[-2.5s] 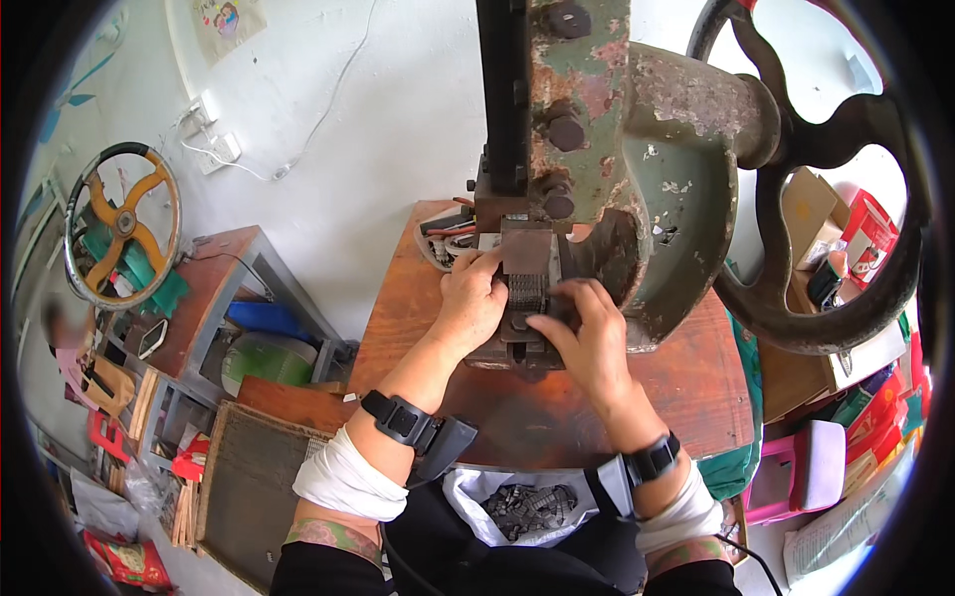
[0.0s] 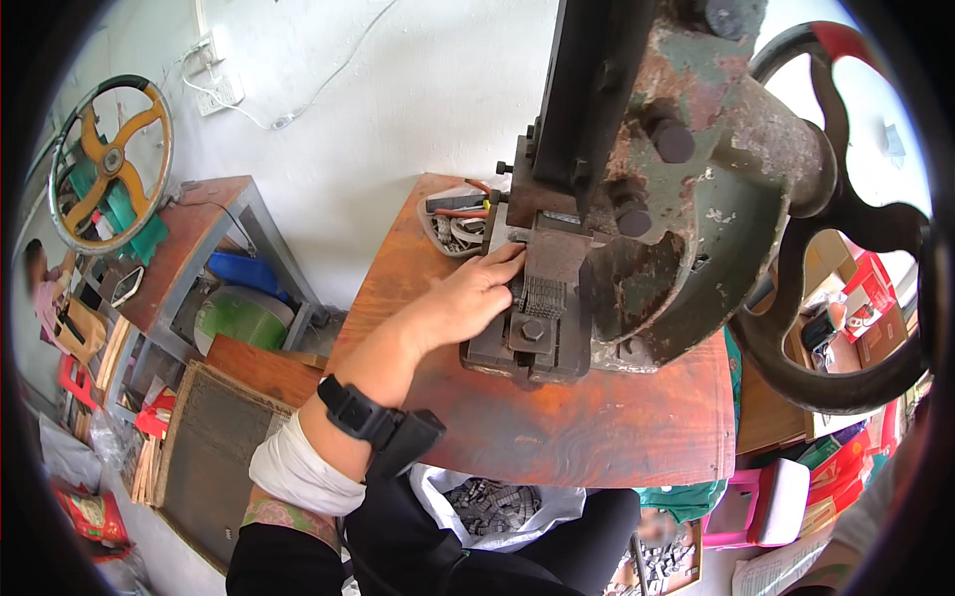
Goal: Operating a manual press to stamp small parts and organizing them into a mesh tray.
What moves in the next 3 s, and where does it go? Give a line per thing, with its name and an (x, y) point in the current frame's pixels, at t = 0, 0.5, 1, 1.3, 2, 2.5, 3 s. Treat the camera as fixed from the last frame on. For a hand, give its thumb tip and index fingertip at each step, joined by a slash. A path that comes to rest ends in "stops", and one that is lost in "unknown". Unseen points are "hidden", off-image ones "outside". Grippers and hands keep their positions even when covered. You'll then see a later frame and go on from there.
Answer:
stack of gray metal strips: (543, 295) (510, 262) (399, 361) (499, 415) (500, 410) (472, 504) hidden
left hand: (509, 300)/(530, 261) (533, 300)/(520, 262) (418, 374)/(406, 356) (493, 440)/(480, 390) (511, 422)/(487, 409) (473, 497)/(470, 485) (286, 433)/(272, 428)

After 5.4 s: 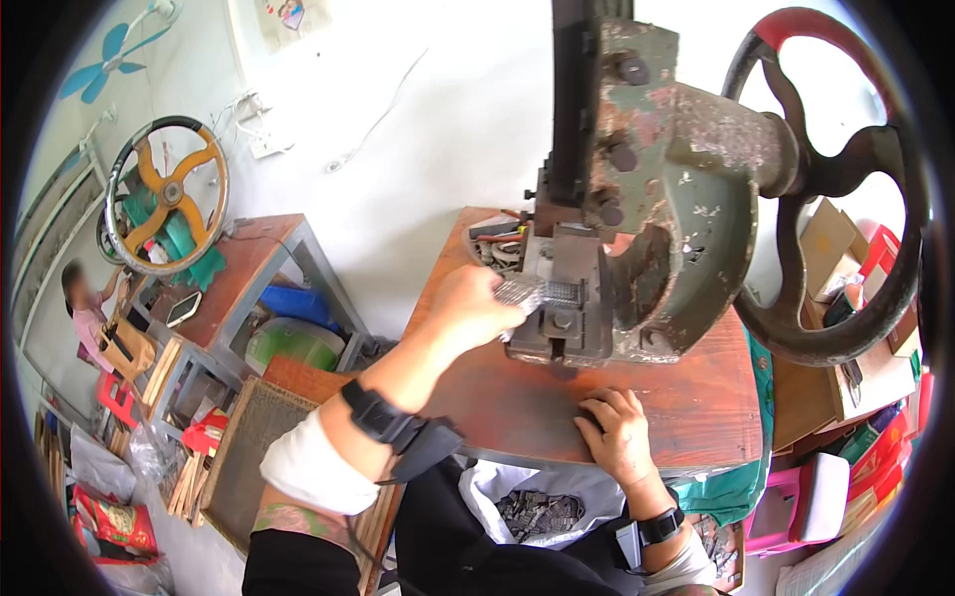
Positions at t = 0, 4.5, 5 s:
stack of gray metal strips: (521, 294) (566, 289) (551, 270)
left hand: (514, 315)/(499, 303) (581, 329)/(564, 269) (571, 293)/(547, 271)

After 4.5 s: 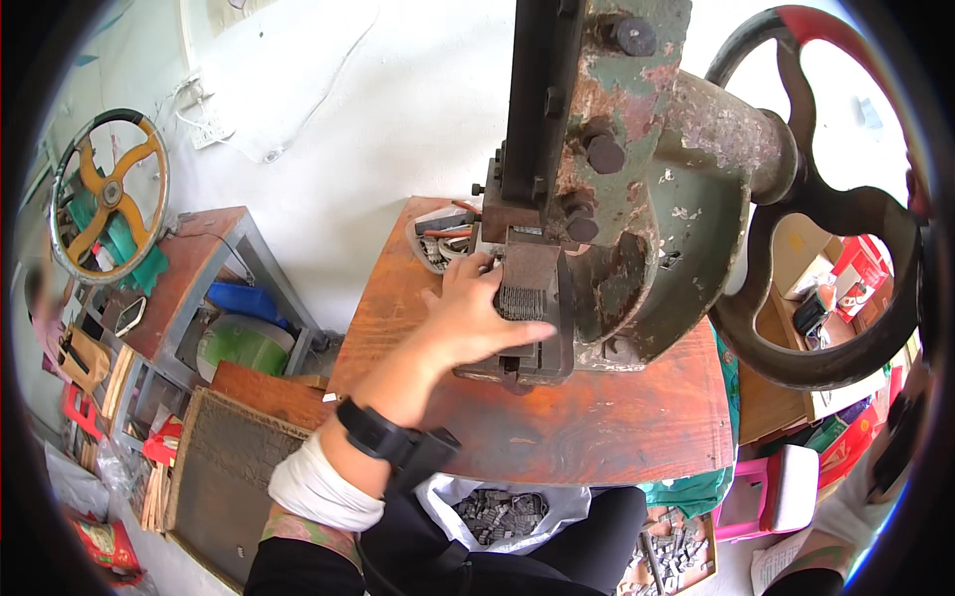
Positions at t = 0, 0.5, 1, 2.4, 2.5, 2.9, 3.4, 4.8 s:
stack of gray metal strips: (521, 301) (503, 279) (433, 408) (490, 427) (486, 426) (478, 429) (478, 429) (488, 428)
left hand: (537, 339)/(519, 270) (526, 298)/(500, 273) (441, 432)/(421, 401) (478, 456)/(465, 394) (477, 455)/(465, 392) (477, 454)/(452, 385) (479, 456)/(461, 390) (486, 454)/(456, 374)

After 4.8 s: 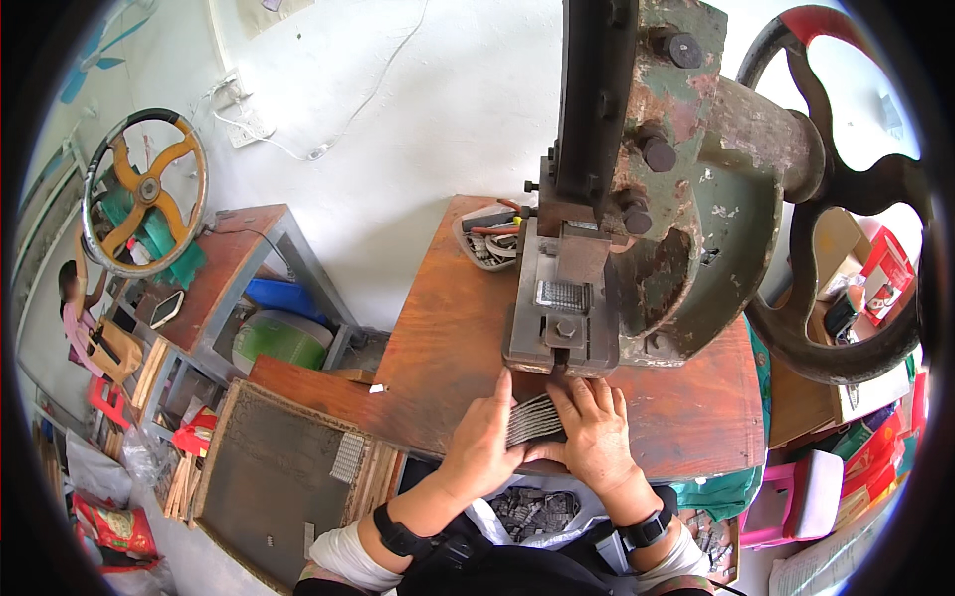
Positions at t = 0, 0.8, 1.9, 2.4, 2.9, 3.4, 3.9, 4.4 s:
stack of gray metal strips: (533, 420) (465, 452) hidden hidden hidden hidden hidden hidden
stack of gray metal strips: (348, 456) (348, 456) (348, 450) (341, 447) (357, 410) (567, 291) (568, 294) (578, 288)
left hand: (529, 447)/(505, 366) (435, 418)/(486, 431) (360, 466)/(343, 440) (347, 465)/(329, 441) (362, 415)/(359, 405) (560, 297)/(534, 288) (539, 283)/(552, 256) (544, 282)/(554, 254)
right hand: (531, 455)/(559, 388) (553, 446)/(574, 402) (572, 433)/(587, 410) (577, 430)/(585, 410) (568, 433)/(575, 415) (562, 435)/(567, 417) (595, 415)/(601, 397) (575, 319)/(609, 277)

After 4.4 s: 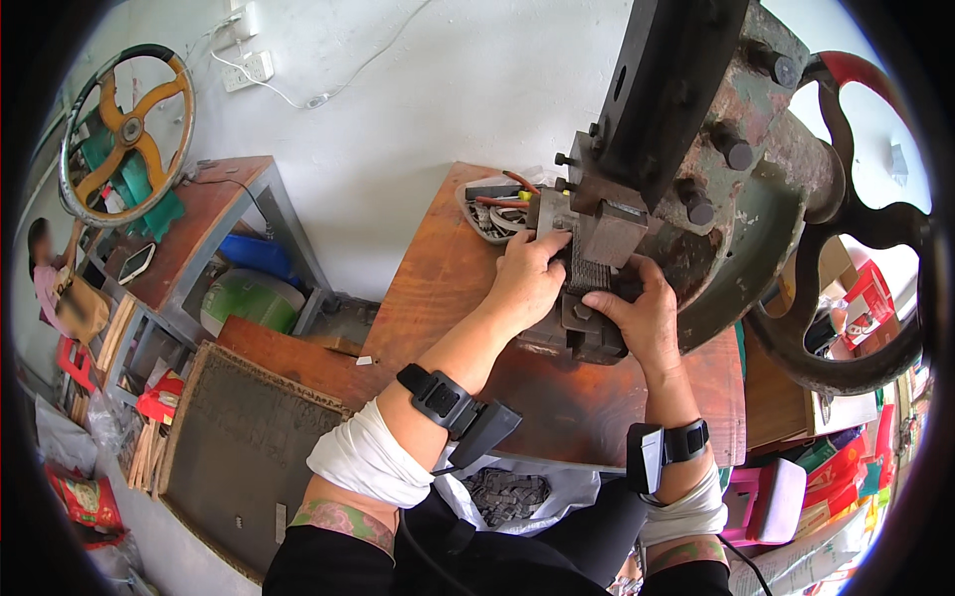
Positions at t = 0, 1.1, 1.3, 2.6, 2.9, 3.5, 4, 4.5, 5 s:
stack of gray metal strips: (589, 271) (592, 279) (588, 280) (589, 278) (589, 275) (484, 288) (527, 405) (529, 405) (554, 397)
left hand: (551, 261)/(564, 233) (555, 280)/(559, 243) (554, 279)/(557, 243) (556, 283)/(576, 243) (593, 302)/(562, 241) (480, 312)/(471, 294) (516, 429)/(516, 378) (516, 431)/(502, 361) (556, 412)/(534, 385)
right hand: (584, 302)/(619, 264) (907, 178)/(903, 177) unknown

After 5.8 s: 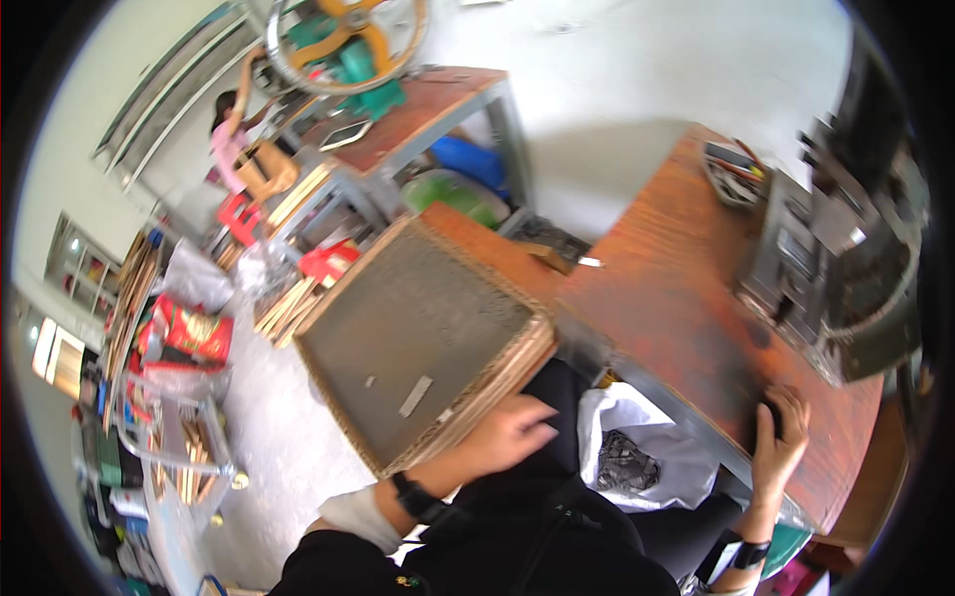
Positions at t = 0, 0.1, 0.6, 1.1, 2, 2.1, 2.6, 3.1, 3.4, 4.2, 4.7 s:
single gray metal strip: (416, 395) (416, 395) (416, 395) (418, 407) (417, 398) (413, 406) (679, 374) (717, 381) (720, 373) (725, 377) (716, 371)
small gray metal piece: (370, 381) (370, 382) (372, 383) (352, 381) (391, 394) (407, 394) (632, 344) (690, 337) (690, 337) (695, 344) (706, 360)
left hand: (535, 431)/(535, 412) (407, 394)/(395, 376) (381, 387)/(373, 378) (367, 389)/(362, 381) (398, 404)/(404, 396) (417, 406)/(422, 398) (638, 363)/(642, 349) (676, 337)/(682, 323) (668, 341)/(679, 325) (684, 357)/(691, 344) (694, 367)/(704, 351)
right hand: (764, 410)/(771, 397) (767, 410)/(773, 397) (728, 402)/(724, 395) (429, 410)/(418, 393) (435, 405)/(423, 395) (425, 412)/(419, 404) (664, 386)/(668, 366) (706, 386)/(713, 369) (707, 379)/(726, 352) (709, 385)/(720, 370) (710, 377)/(716, 366)

